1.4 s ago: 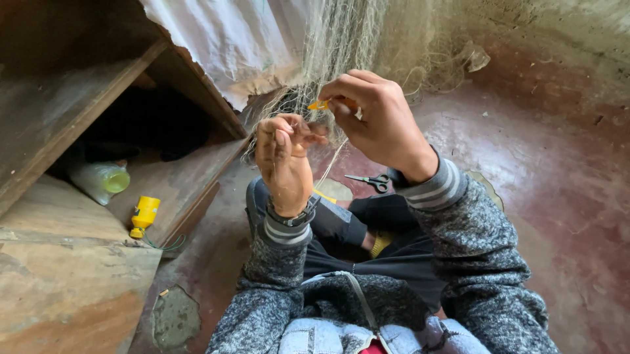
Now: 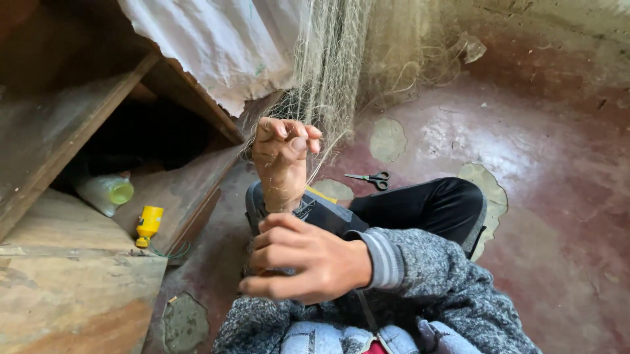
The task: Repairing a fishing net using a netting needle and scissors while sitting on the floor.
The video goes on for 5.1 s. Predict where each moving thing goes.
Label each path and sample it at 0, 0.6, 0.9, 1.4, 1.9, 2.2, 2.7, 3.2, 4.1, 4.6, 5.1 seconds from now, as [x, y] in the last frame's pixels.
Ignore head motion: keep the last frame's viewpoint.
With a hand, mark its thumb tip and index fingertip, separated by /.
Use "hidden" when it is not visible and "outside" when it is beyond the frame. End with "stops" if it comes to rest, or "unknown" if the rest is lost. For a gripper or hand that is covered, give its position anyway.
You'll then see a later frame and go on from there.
yellow netting needle: hidden [347, 120] [385, 120] [387, 153] [422, 213] [453, 239] [433, 94] [362, 130] [358, 195] [364, 203] [353, 206]
fishing net: [340, 64] [339, 55] [332, 61] [334, 64] [341, 64] [340, 66] [340, 70] [332, 68] [329, 79] [332, 75] [335, 77]
left hand: [301, 141]/[283, 139] [311, 146]/[293, 147] [302, 144]/[290, 147] [297, 141]/[289, 147] [300, 137]/[293, 143] [300, 137]/[294, 144] [303, 143]/[295, 148] [298, 143]/[290, 149] [294, 143]/[288, 147] [299, 149]/[292, 155] [318, 155]/[321, 150]
right hand: [280, 294]/[244, 285] [346, 119]/[345, 92] [367, 114]/[361, 117] [369, 157]/[363, 147] [378, 198]/[365, 192] [418, 217]/[398, 221] [423, 75]/[417, 84] [339, 136]/[334, 136] [340, 176]/[326, 176] [342, 183]/[328, 184] [324, 194]/[312, 174]

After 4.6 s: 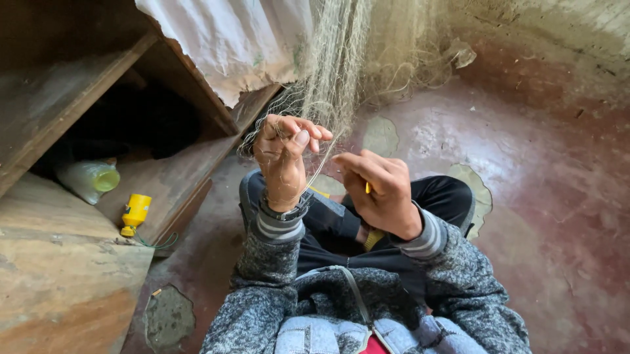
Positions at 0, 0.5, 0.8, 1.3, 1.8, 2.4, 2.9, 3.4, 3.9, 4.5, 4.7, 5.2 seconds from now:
yellow netting needle: [368, 187] [360, 187] [390, 147] [320, 111] [324, 115] [329, 116] [320, 122] [320, 120] [321, 123] [333, 117] [335, 122] [343, 121]
fishing net: [343, 59] [346, 60] [336, 61] [323, 48] [327, 49] [328, 48] [328, 50] [329, 51] [337, 46] [345, 46] [351, 48] [356, 45]
left hand: [305, 132]/[297, 138] [325, 138]/[327, 134] [291, 127]/[295, 133] [272, 124]/[277, 130] [276, 126]/[281, 130] [279, 128]/[283, 129] [279, 128]/[285, 131] [280, 124]/[286, 127] [286, 127]/[290, 127] [295, 123]/[298, 124] [294, 123]/[295, 125] [300, 122]/[303, 123]
right hand: [347, 168]/[334, 167] [332, 176]/[321, 154] [397, 155]/[344, 124] [322, 101]/[313, 109] [314, 115]/[309, 116] [315, 118]/[308, 114] [314, 124]/[307, 119] [311, 123]/[306, 120] [318, 124]/[318, 106] [328, 120]/[323, 100] [330, 125]/[322, 106] [332, 122]/[327, 100]

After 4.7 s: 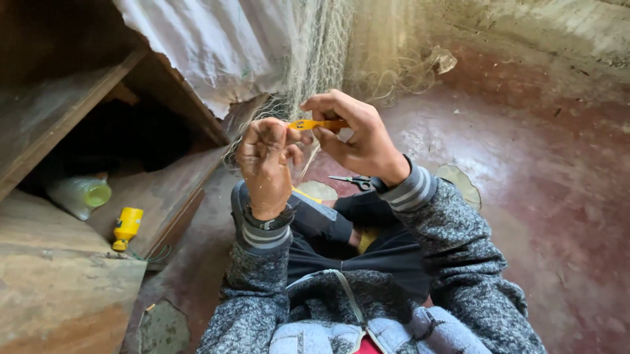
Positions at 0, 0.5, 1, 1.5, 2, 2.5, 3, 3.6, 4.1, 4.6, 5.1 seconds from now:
yellow netting needle: [318, 124] [322, 122] [328, 125] [332, 122] [320, 126] [294, 131] [352, 141] [402, 142] [428, 181] [364, 268] [359, 228]
fishing net: [330, 54] [334, 51] [325, 58] [326, 61] [322, 59] [317, 63] [316, 69] [310, 67] [310, 67] [320, 67] [317, 68]
left hand: [279, 127]/[281, 129] [285, 126]/[288, 127] [280, 129]/[284, 132] [282, 132]/[286, 136] [284, 133]/[290, 136] [284, 133]/[283, 130] [284, 124]/[284, 125] [256, 126]/[270, 145] [266, 127]/[270, 141] [298, 104]/[292, 97] [282, 109]/[282, 106]
right hand: [313, 127]/[305, 108] [315, 123]/[308, 102] [323, 125]/[317, 105] [327, 120]/[322, 116] [316, 129]/[314, 125] [303, 136]/[286, 123] [358, 144]/[351, 141] [390, 149]/[386, 138] [409, 185]/[399, 171] [353, 245]/[339, 244] [348, 226]/[339, 221]

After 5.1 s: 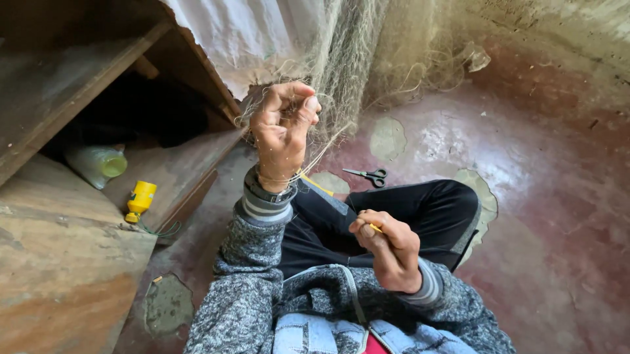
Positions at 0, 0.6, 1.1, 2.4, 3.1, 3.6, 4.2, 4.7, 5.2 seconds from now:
yellow netting needle: [374, 228] [389, 274] hidden [389, 320] stops
black-handled scissors: [368, 175] [368, 175] [368, 175] [352, 184] [338, 197] [348, 204] [350, 118] [349, 121] [338, 117]
fishing net: [352, 57] [345, 46] [325, 35] [317, 53] [325, 41] [327, 41] [336, 45] [340, 50] [343, 50]
left hand: [310, 99]/[310, 95] [276, 102]/[287, 107] [259, 102]/[280, 103] [235, 105]/[258, 110] [250, 112]/[273, 111] [260, 117]/[284, 116] [253, 111]/[283, 112] [260, 105]/[286, 106] [269, 103]/[293, 105]
right hand: [366, 228]/[358, 222] [391, 233]/[381, 230] [358, 228]/[361, 219] [358, 180]/[356, 169] [336, 190]/[342, 188] [354, 195]/[351, 188] [361, 131]/[356, 108] [364, 137]/[357, 113] [355, 136]/[346, 112]

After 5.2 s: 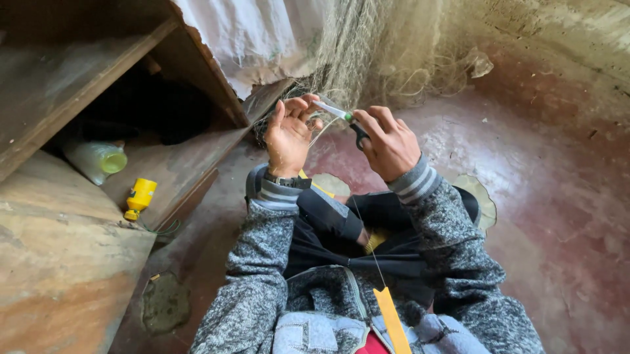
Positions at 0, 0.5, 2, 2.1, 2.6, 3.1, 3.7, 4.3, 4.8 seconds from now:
black-handled scissors: [348, 118] [348, 121] [346, 122] [344, 119] [342, 121] [348, 125] [361, 177] [368, 181] [374, 185]
fishing net: [356, 51] [355, 49] [352, 50] [352, 51] [353, 51] [355, 50] [370, 48] [391, 45] [434, 44]
left hand: [279, 102]/[304, 105] [278, 104]/[304, 107] [280, 106]/[304, 111] [280, 106]/[305, 110] [280, 106]/[304, 111] [278, 107]/[304, 111] [268, 109]/[290, 86] [316, 121]/[318, 110] [373, 176]/[370, 156]
right hand: [364, 137]/[356, 113] [367, 141]/[358, 115] [366, 147]/[357, 118] [363, 144]/[354, 115] [359, 142]/[350, 115] [366, 145]/[355, 120] [370, 180]/[369, 175] [360, 133]/[342, 123] [453, 125]/[468, 82]

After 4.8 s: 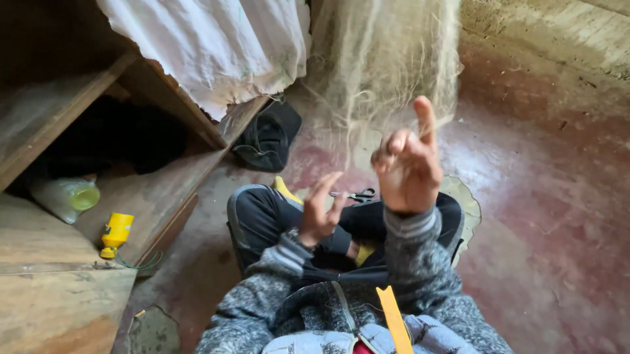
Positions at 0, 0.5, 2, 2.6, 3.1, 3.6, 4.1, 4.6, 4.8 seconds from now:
fishing net: [384, 64] [389, 64] [365, 69] [362, 74] [360, 81] [358, 83] [363, 80] [354, 85] [358, 85]
left hand: [345, 194]/[341, 173] [290, 151]/[300, 134] [263, 159]/[266, 166] [282, 159]/[292, 157] [275, 152]/[283, 151] [277, 155]/[287, 155] [295, 163]/[304, 165] [263, 167]/[277, 175] [262, 167]/[275, 178]
right hand: [412, 143]/[422, 99] [439, 183]/[461, 154] [420, 150]/[414, 154] [405, 140]/[401, 132] [416, 145]/[411, 138] [424, 151]/[417, 144] [414, 168]/[405, 171] [421, 169]/[414, 168] [424, 172]/[417, 171]

